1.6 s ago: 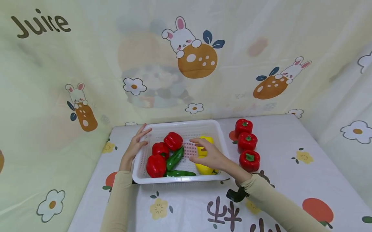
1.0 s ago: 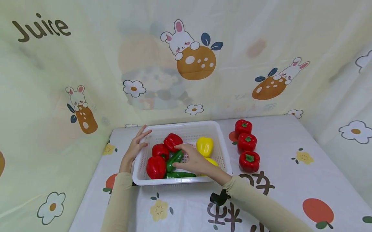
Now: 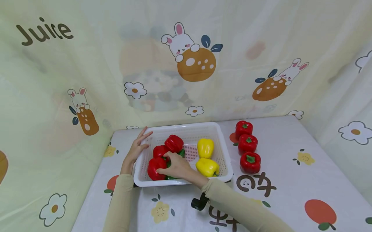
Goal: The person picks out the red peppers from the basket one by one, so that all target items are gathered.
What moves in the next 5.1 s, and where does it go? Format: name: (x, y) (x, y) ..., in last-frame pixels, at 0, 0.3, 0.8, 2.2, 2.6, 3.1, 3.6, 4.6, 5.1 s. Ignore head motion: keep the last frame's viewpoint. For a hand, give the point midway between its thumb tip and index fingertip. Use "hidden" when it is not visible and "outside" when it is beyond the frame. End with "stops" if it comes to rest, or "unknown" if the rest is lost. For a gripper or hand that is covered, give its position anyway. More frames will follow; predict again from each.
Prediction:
red bell pepper: (156, 169) (156, 169) (156, 168) (162, 161) (166, 159) (171, 157) (175, 153) (193, 142) (202, 135)
right hand: (168, 162) (167, 163) (164, 162) (170, 157) (174, 157) (177, 154) (183, 151) (201, 142) (209, 136)

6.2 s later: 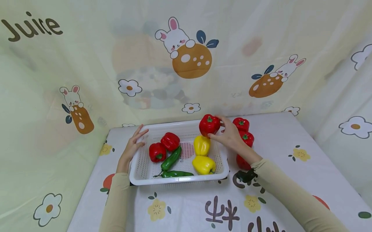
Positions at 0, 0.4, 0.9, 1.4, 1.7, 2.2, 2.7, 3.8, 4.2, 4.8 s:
red bell pepper: (210, 126) (213, 121) (227, 116) (240, 112) (252, 112) (262, 118) (260, 127) (259, 130) stops
right hand: (217, 125) (222, 121) (234, 116) (247, 112) (259, 112) (268, 117) (267, 127) (266, 129) (267, 128) (268, 125)

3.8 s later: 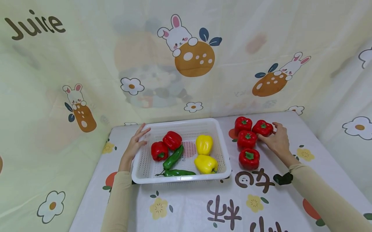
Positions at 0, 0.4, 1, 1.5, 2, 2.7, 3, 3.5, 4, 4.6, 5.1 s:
right hand: (269, 128) (270, 128) (271, 124) (264, 118) (242, 120) (207, 128) (191, 136) (175, 141) (163, 141) (161, 149) (160, 152)

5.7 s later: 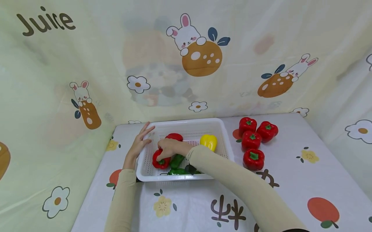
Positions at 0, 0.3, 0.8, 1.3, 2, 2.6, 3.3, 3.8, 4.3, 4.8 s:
red bell pepper: (161, 159) (161, 161) (162, 159) (169, 155) (179, 144) (193, 139) (210, 132) (230, 126) (253, 127) (270, 135)
right hand: (165, 153) (164, 153) (167, 151) (176, 146) (189, 136) (203, 131) (221, 126) (240, 120) (264, 120) (280, 127)

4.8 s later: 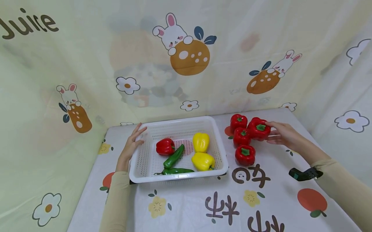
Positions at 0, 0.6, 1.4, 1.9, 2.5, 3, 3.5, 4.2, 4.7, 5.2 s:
red bell pepper: (259, 130) (264, 139) (262, 142) stops
right hand: (269, 122) (273, 132) (272, 134) (273, 135) (274, 128) (265, 120) (249, 118) (210, 122) (184, 133) (174, 142)

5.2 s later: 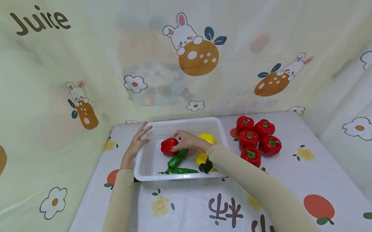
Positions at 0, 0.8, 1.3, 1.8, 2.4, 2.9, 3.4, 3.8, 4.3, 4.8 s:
red bell pepper: (170, 146) (169, 146) (169, 147) (171, 145) (172, 145) (177, 140) (189, 138) (200, 137) (215, 135) (230, 134)
right hand: (179, 142) (178, 144) (176, 142) (177, 140) (178, 140) (182, 136) (195, 134) (206, 134) (220, 133) (235, 132)

